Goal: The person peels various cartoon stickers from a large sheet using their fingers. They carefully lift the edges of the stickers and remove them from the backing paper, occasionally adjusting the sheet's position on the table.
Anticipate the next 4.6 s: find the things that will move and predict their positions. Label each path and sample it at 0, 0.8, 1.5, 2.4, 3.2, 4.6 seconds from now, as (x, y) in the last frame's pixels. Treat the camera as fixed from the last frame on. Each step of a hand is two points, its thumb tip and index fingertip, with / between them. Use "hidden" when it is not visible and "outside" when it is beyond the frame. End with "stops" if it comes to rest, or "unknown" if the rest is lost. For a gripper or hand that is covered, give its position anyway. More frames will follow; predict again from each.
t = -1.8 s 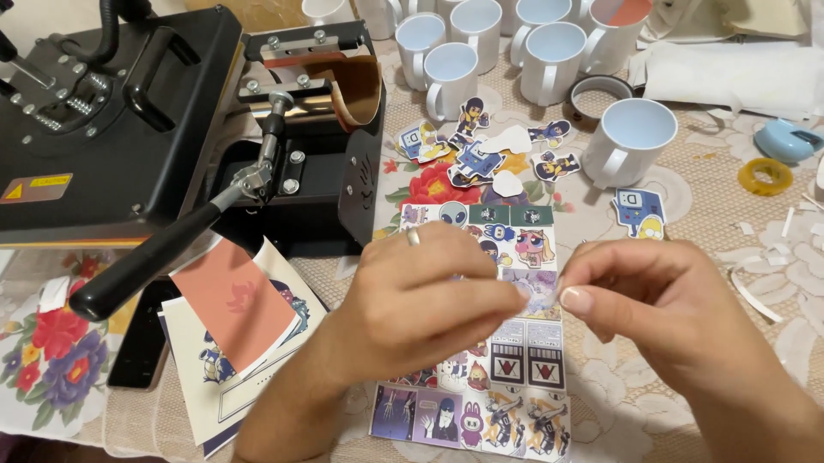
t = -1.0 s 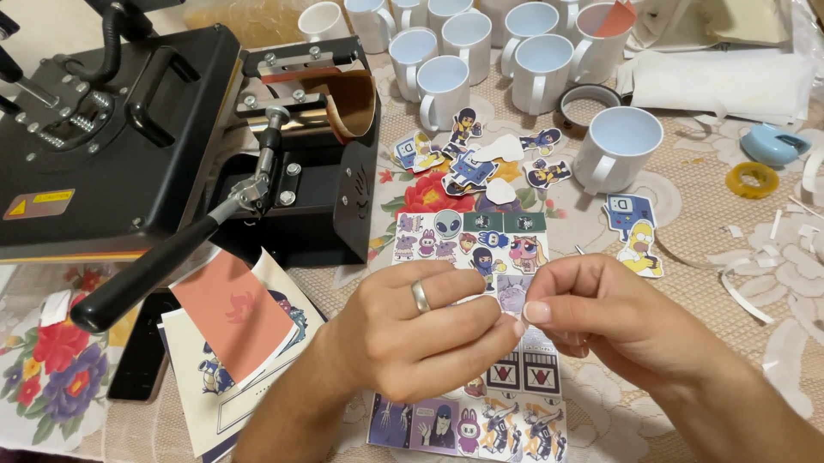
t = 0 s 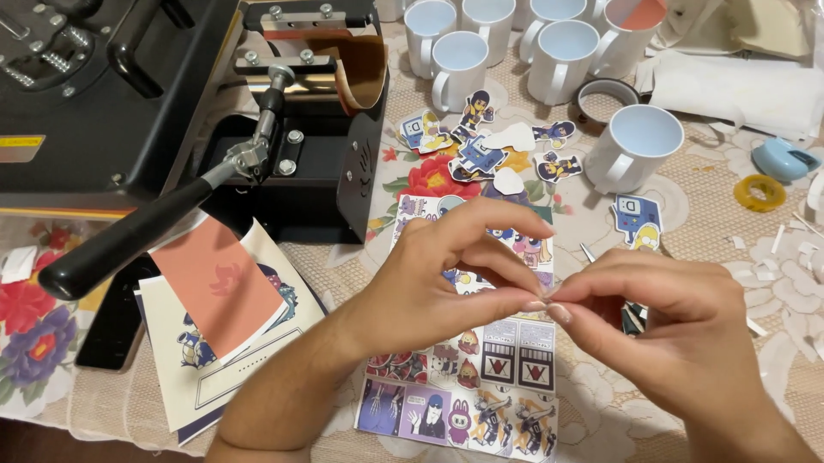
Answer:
small piece of clear tape: (546, 301) (537, 273) (552, 281) (554, 279) (575, 252) (514, 300)
left hand: (537, 302)/(546, 232) (530, 276)/(513, 151) (538, 282)/(504, 145) (545, 286)/(507, 147) (509, 259)/(516, 171) (463, 264)/(471, 271)
right hand: (550, 308)/(554, 304) (575, 280)/(554, 273) (551, 287)/(577, 280) (577, 284)/(568, 285) (597, 258)/(585, 254) (521, 319)/(521, 302)

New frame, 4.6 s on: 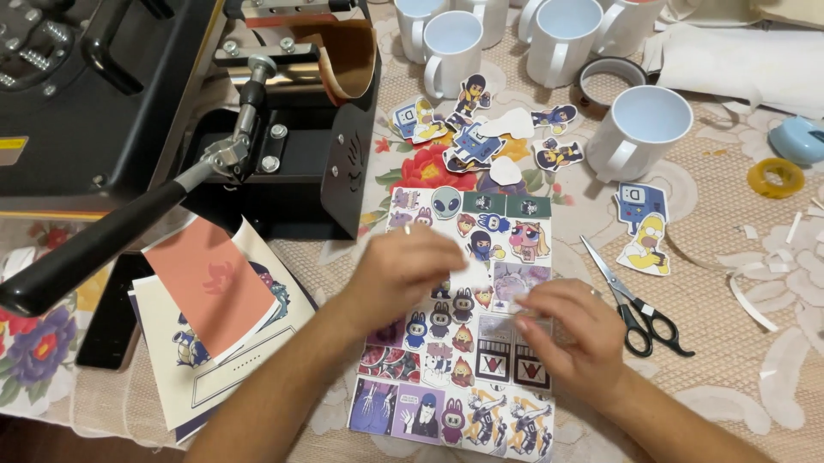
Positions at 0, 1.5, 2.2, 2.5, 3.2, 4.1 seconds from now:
small piece of clear tape: (510, 301) (488, 330) (470, 313) (464, 311) (450, 306) (500, 263)
left hand: (456, 264)/(464, 272) (468, 328)/(471, 329) (443, 216)/(430, 220) (448, 218)/(443, 218) (446, 222)/(439, 225) (450, 231)/(437, 232)
right hand: (517, 321)/(517, 304) (489, 347)/(499, 335) (478, 322)/(468, 304) (462, 336)/(451, 308) (456, 322)/(453, 307) (515, 267)/(512, 263)

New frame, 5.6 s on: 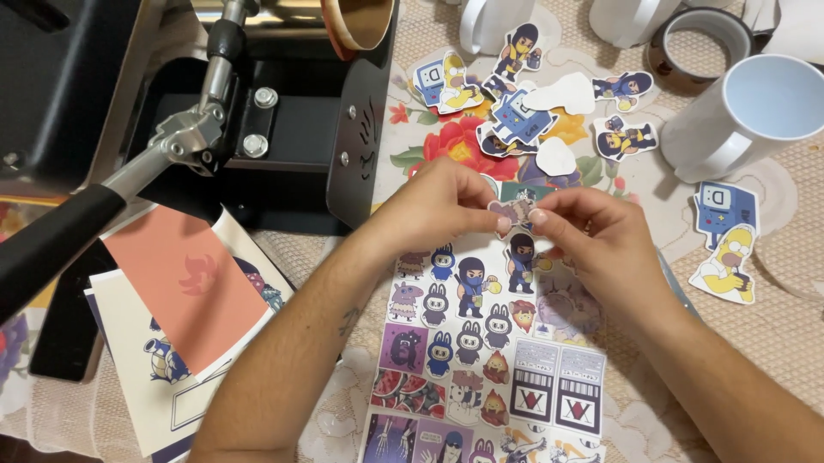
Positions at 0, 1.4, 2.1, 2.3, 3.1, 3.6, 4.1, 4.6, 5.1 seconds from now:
purple hippo sticker: (510, 212) (469, 243) (471, 240) (469, 242) (468, 241) (474, 249) (481, 258) stops
left hand: (498, 225)/(499, 222) (468, 223)/(470, 222) (458, 222)/(465, 226) (458, 223)/(465, 227) (459, 226)/(462, 209) (440, 235)/(457, 239) (419, 266)/(464, 246) (451, 298)/(482, 251) (463, 303)/(487, 234)
right hand: (533, 216)/(535, 210) (529, 215)/(538, 198) (493, 279)/(477, 259) (494, 279)/(475, 249) (492, 278)/(478, 244) (495, 278)/(480, 246) (484, 300)/(475, 268) (496, 305)/(477, 268) (481, 295)/(478, 281)

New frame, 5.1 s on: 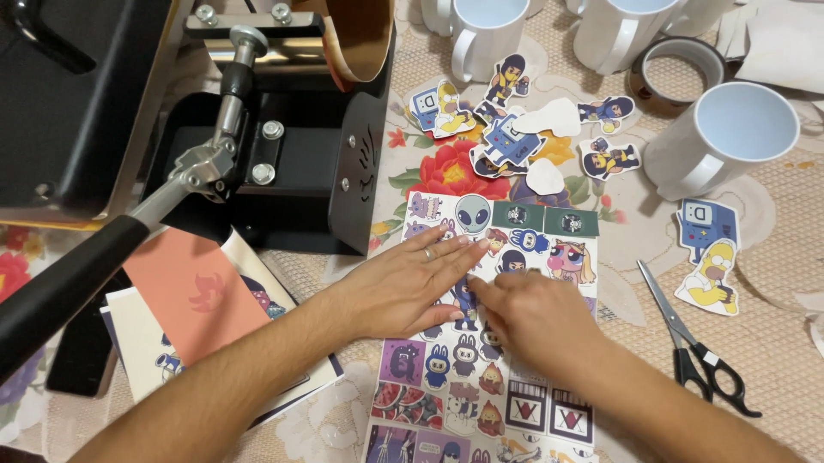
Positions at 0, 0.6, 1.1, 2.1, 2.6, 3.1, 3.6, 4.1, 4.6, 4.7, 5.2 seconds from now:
large cartoon sticker sheet: (493, 334) (493, 334) (503, 336) (515, 321) (509, 308) (504, 309) (504, 309) (504, 309) (513, 316) (509, 314) (519, 305)
left hand: (463, 314)/(486, 248) (390, 327)/(371, 287) (419, 327)/(390, 261) (431, 313)/(413, 245) (567, 284)/(558, 213) (556, 281)/(546, 216) (563, 291)/(546, 225) (447, 287)/(408, 233) (413, 293)/(401, 257) (427, 301)/(409, 258) (447, 305)/(452, 272)
right hand: (481, 306)/(478, 293) (611, 335)/(624, 294) (616, 304)/(613, 279) (628, 285)/(650, 230) (642, 352)/(691, 268) (560, 332)/(593, 253) (556, 295)/(572, 243) (679, 338)/(666, 275) (653, 308)/(652, 277) (645, 301)/(641, 271) (624, 320)/(642, 268)

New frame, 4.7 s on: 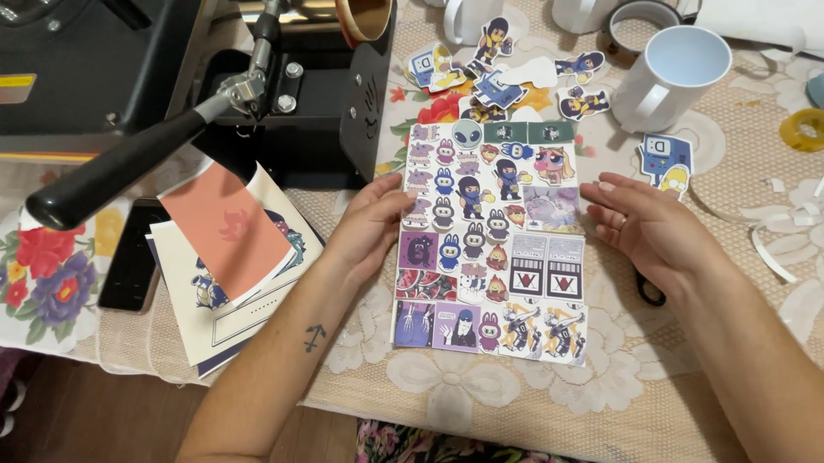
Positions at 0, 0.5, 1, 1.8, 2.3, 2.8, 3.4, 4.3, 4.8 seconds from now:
large cartoon sticker sheet: (493, 234) (500, 221) (512, 225) (504, 212) (498, 207) (488, 206) stops
left hand: (417, 195)/(404, 176) (433, 195)/(438, 173) (438, 216)/(440, 180) (433, 208)/(428, 174) (431, 202)/(409, 152) (475, 263)/(487, 203) (478, 267)/(484, 210) (497, 249)/(491, 144) (495, 256)/(489, 157)
right hand: (598, 191)/(598, 175) (581, 208)/(599, 172) (584, 209)/(592, 192) (567, 226)/(580, 193) (560, 221)/(607, 165) (486, 267)/(489, 238) (489, 268)/(489, 237) (503, 191)/(495, 188) (501, 182)/(505, 185)

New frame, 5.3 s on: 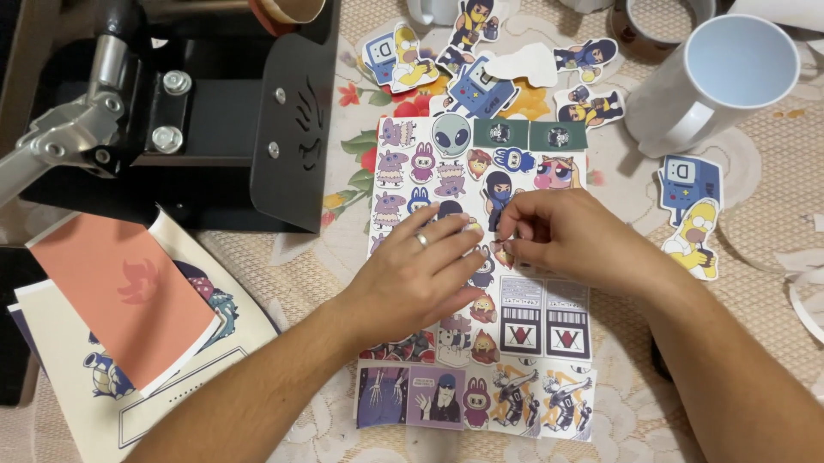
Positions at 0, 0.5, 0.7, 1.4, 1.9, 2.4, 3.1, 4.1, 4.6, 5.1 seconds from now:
left hand: (484, 292)/(480, 259) (480, 279)/(475, 273) (481, 275)/(476, 269) (459, 258)/(487, 236) (481, 304)/(474, 192) (484, 305)/(478, 192) (483, 304)/(479, 192) (482, 305)/(482, 191) (474, 283)/(479, 192) (479, 303)/(486, 201)
right hand: (511, 249)/(506, 250) (513, 246)/(512, 243) (511, 258)/(509, 247) (517, 247)/(509, 235) (501, 271)/(491, 242) (494, 266)/(493, 251) (491, 260)/(491, 256) (488, 261)/(493, 257) (495, 265)/(493, 237) (492, 260)/(493, 247)

